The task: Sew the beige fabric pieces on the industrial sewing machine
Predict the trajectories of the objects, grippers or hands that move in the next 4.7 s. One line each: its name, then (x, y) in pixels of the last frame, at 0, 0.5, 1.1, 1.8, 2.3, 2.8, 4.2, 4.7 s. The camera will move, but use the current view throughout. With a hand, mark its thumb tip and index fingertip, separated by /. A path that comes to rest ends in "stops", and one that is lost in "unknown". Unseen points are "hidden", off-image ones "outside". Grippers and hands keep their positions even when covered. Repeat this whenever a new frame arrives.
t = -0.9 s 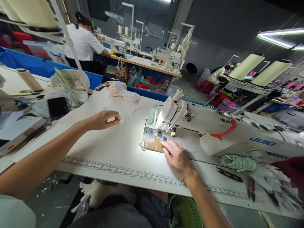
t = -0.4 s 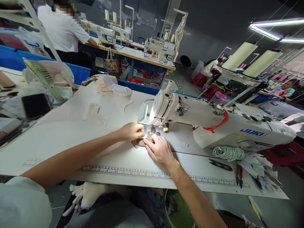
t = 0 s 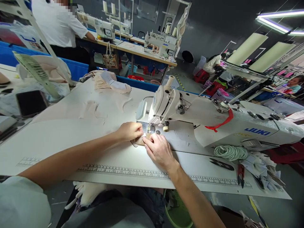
small sheer beige fabric piece: (142, 140) (143, 139) (145, 138) (151, 135) (152, 135) (152, 134) (126, 138) (127, 139)
left hand: (141, 133)/(139, 135) (142, 132)/(139, 135) (142, 141)/(142, 143) (145, 138)/(148, 137) (145, 137)/(148, 136) (146, 134)/(144, 135) (121, 141)/(118, 142) (105, 127)/(103, 134)
right hand: (146, 143)/(143, 139) (149, 141)/(146, 136) (147, 141)/(145, 140) (159, 134)/(155, 132) (158, 130)/(155, 133) (160, 126)/(159, 134) (134, 137)/(133, 140) (131, 136)/(132, 140)

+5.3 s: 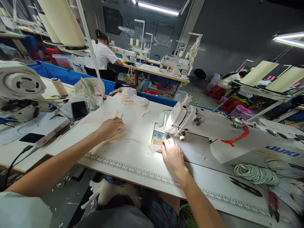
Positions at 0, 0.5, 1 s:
larger sheer beige fabric piece: (119, 122) (111, 123) (124, 135)
left hand: (121, 129)/(122, 129) (109, 106)/(110, 108) (145, 133)/(142, 136)
right hand: (164, 144)/(162, 146) (170, 151)/(162, 149) (164, 155)/(156, 148)

